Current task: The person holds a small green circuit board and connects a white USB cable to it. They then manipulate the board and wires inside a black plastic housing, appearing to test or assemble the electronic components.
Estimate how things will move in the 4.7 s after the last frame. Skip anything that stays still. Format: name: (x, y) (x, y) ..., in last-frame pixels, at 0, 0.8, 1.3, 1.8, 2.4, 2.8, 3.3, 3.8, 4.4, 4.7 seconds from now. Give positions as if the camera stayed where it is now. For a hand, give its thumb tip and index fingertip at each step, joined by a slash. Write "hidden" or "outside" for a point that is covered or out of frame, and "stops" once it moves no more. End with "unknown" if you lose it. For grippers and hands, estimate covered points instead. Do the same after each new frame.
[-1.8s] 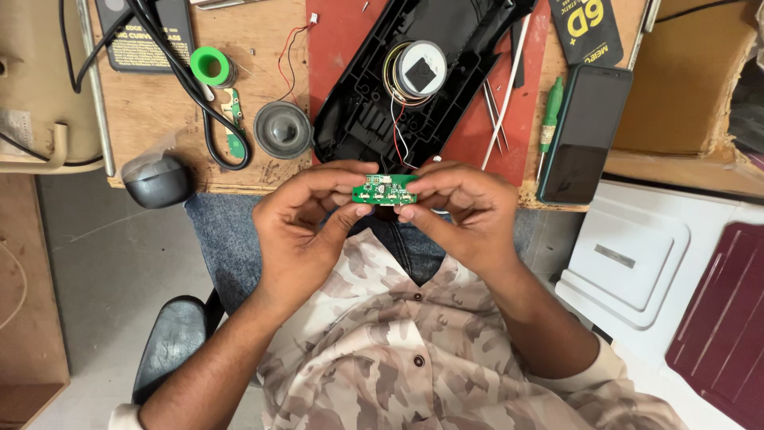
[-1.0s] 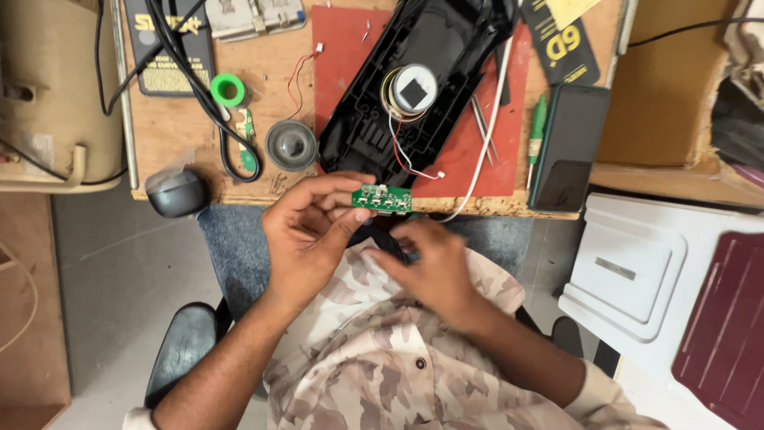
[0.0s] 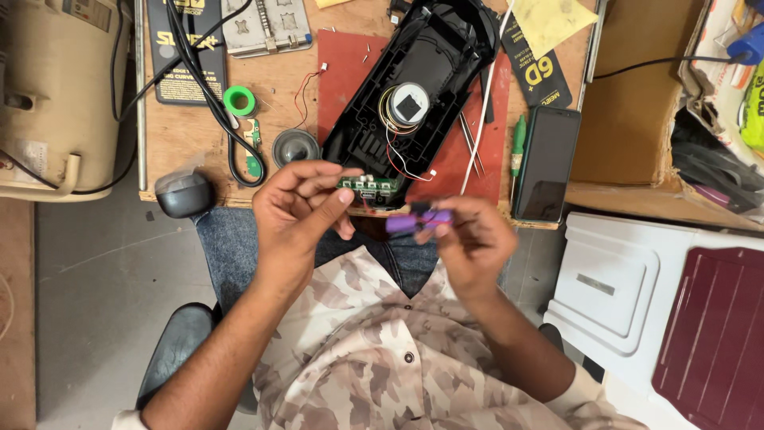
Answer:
small green circuit board: (369, 186) (356, 166) (413, 136) (485, 106) (494, 108) (492, 102) (476, 143) (425, 190) (412, 205) (410, 203)
black plastic housing with speaker: (409, 102) (417, 101) (430, 101) (480, 82) (488, 76) (484, 73) (448, 92) (439, 100) stops
purple cylindrical battery: (418, 220) (399, 146) (450, 107) (490, 77) (498, 74) (495, 72) (458, 117) (423, 145) stops
left hand: (345, 193)/(339, 169) (337, 179)/(335, 159) (393, 137)/(389, 121) (454, 124)/(455, 94) (465, 118)/(466, 92) (462, 114)/(463, 88) (450, 155)/(451, 135) (416, 200)/(416, 172) (405, 220)/(407, 192) (403, 219)/(405, 193)
right hand: (438, 222)/(440, 207) (376, 216)/(381, 200) (456, 192)/(469, 183) (524, 150)/(512, 147) (529, 145)/(520, 143) (533, 145)/(519, 145) (445, 210)/(458, 199) (447, 200)/(452, 190) (423, 217)/(432, 206) (421, 212)/(433, 203)

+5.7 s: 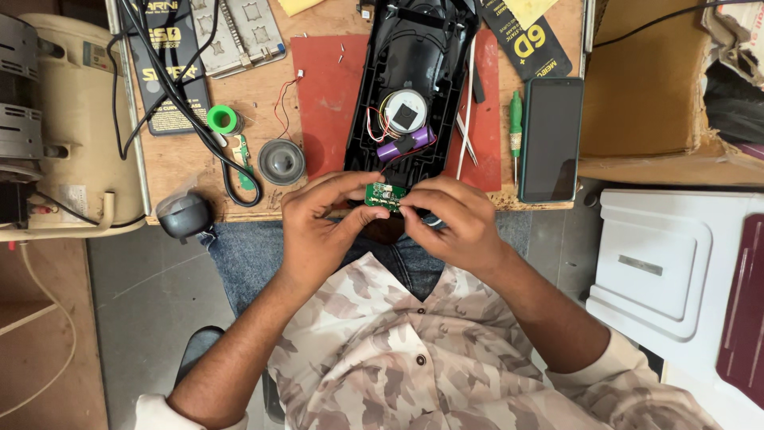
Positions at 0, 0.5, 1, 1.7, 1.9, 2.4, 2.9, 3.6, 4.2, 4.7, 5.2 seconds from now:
small green circuit board: (384, 196) (386, 201) (401, 190) (410, 188) (403, 199) (397, 206) (394, 203) (399, 200) stops
left hand: (382, 208)/(375, 176) (384, 213)/(382, 179) (384, 212)/(373, 162) (377, 196)/(381, 173) (380, 201)/(388, 167) (380, 200)/(385, 182) (377, 199)/(383, 179) (396, 218)/(385, 160) (397, 213)/(387, 178) stops
right hand: (402, 209)/(408, 198) (402, 214)/(409, 202) (416, 201)/(421, 198) (425, 197)/(425, 197) (420, 208)/(422, 209) (416, 216)/(420, 213) (415, 214)/(412, 203) stops

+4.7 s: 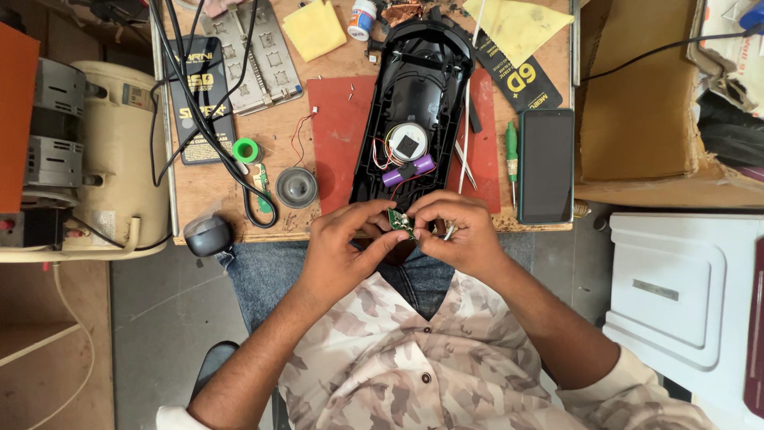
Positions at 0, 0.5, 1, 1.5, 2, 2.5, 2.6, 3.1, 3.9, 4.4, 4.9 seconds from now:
small green circuit board: (401, 222) (401, 223) (404, 227) (405, 222) (395, 215) (387, 209) (383, 208) (401, 208) (393, 206) (399, 210) (399, 206)
white USB cable with red plug: (466, 137) (466, 137) (466, 137) (466, 137) (466, 137) (451, 151) (459, 142) (518, 137) (518, 142) (569, 146) (568, 153)
left hand: (401, 237)/(391, 205) (400, 237)/(392, 205) (403, 240)/(395, 207) (385, 240)/(374, 210) (379, 219)/(376, 208) (367, 217)/(381, 203) (366, 216)/(381, 196) (385, 224)/(394, 208) (381, 223)/(387, 207) (389, 222)/(392, 213) (389, 220)/(395, 209)
right hand: (421, 234)/(418, 226) (421, 237)/(420, 228) (423, 239)/(423, 232) (427, 237)/(430, 227) (457, 194)/(464, 178) (433, 237)/(444, 235) (437, 238)/(443, 239) (498, 200)/(497, 186) (419, 239)/(432, 232) (433, 220)/(465, 231) (436, 215)/(469, 235)

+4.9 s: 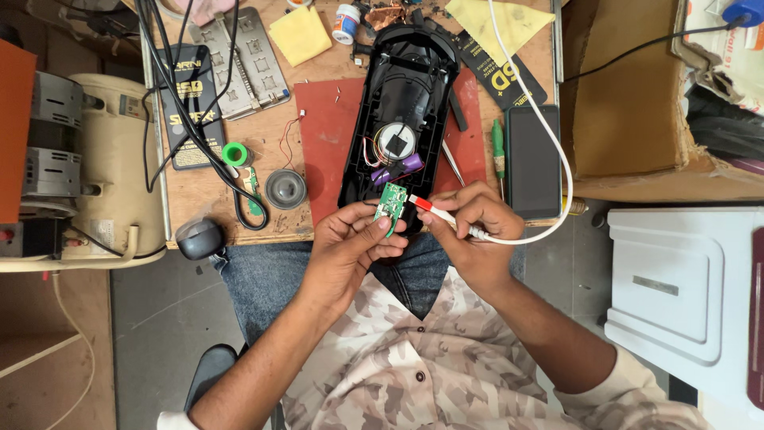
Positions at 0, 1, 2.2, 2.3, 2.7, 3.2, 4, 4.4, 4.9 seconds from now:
white USB cable with red plug: (557, 149) (564, 151) (530, 129) (529, 129) (524, 125) (513, 115) stops
left hand: (381, 221)/(388, 210) (388, 228)/(396, 226) (362, 208)/(375, 218) (364, 210)/(371, 211) (369, 206)/(374, 190) (372, 205)/(384, 220) (373, 205)/(389, 216) (373, 205)/(388, 214) (365, 205)/(380, 211)
right hand: (429, 215)/(461, 234) (419, 219)/(453, 231) (418, 203)/(419, 204) (417, 204)/(417, 205) (418, 203)/(417, 204) (427, 195)/(417, 186) (428, 192)/(421, 198) (426, 191)/(420, 198) (416, 210)/(417, 179)

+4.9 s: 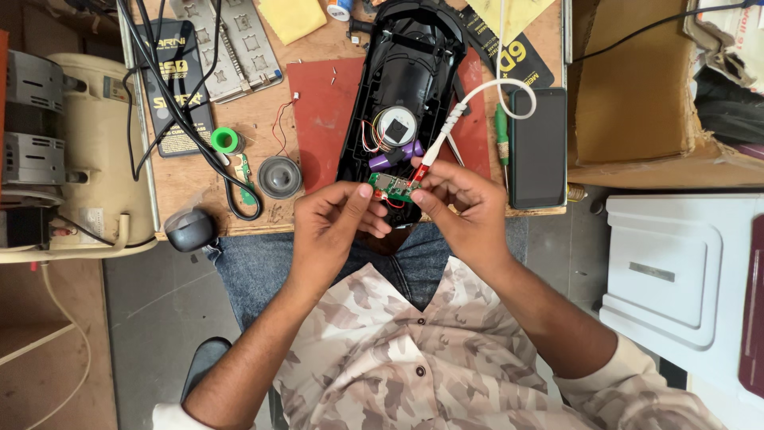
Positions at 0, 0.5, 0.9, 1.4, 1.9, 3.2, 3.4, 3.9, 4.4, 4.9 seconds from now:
small green circuit board: (394, 186) (381, 196) (386, 205) (383, 205) (381, 209) (388, 206) (389, 207) (384, 206) (377, 194) (354, 181)
white USB cable with red plug: (525, 88) (535, 114) (562, 153) (560, 173) (542, 198) (519, 211) (518, 210) (515, 207) (514, 201) (485, 198)
left hand: (364, 191)/(379, 197) (388, 207)/(380, 201) (392, 216)/(376, 199) (380, 216)/(378, 196) (383, 226)/(375, 200) (387, 222)/(380, 189) (388, 225)/(384, 191) (388, 224)/(376, 188) (372, 211)/(360, 182) (348, 199)/(336, 170)
right hand: (416, 196)/(418, 163) (411, 196)/(410, 175) (419, 200)/(416, 195) (415, 207)/(417, 192) (410, 205)/(404, 188) (408, 215)/(411, 202) (406, 213)/(412, 204) (406, 215)/(411, 201) (423, 203)/(421, 181) (454, 294)/(437, 229)

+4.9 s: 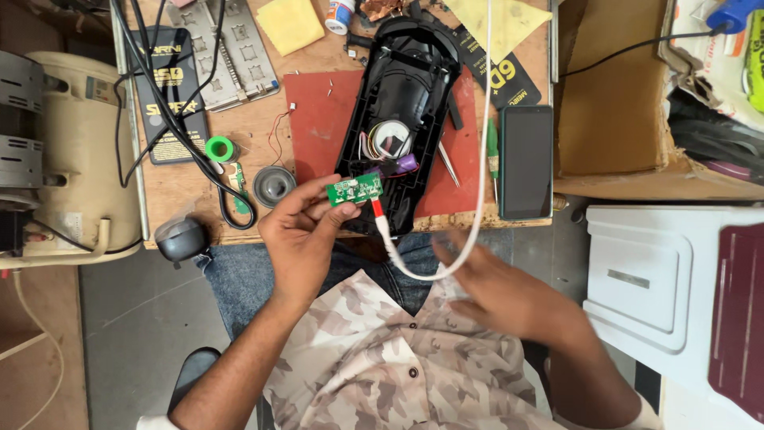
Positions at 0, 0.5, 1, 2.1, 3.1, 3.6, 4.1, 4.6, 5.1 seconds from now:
small green circuit board: (355, 189) (371, 197) (379, 201) (381, 204) stops
white USB cable with red plug: (480, 209) (467, 167) (477, 166) (470, 166) (470, 167) (477, 168) stops
left hand: (348, 206)/(337, 178) (360, 209)/(360, 184) (354, 205)/(369, 194) (359, 205)/(373, 194) (365, 210)/(376, 195) (363, 209)/(374, 195) stops
right hand: (447, 302)/(433, 238) (399, 209)/(395, 197) (404, 207)/(400, 194) (404, 220)/(405, 197) (404, 219)/(404, 199) (403, 212)/(403, 198) (403, 214)/(403, 200) (403, 215)/(403, 200) (400, 221)/(404, 203)

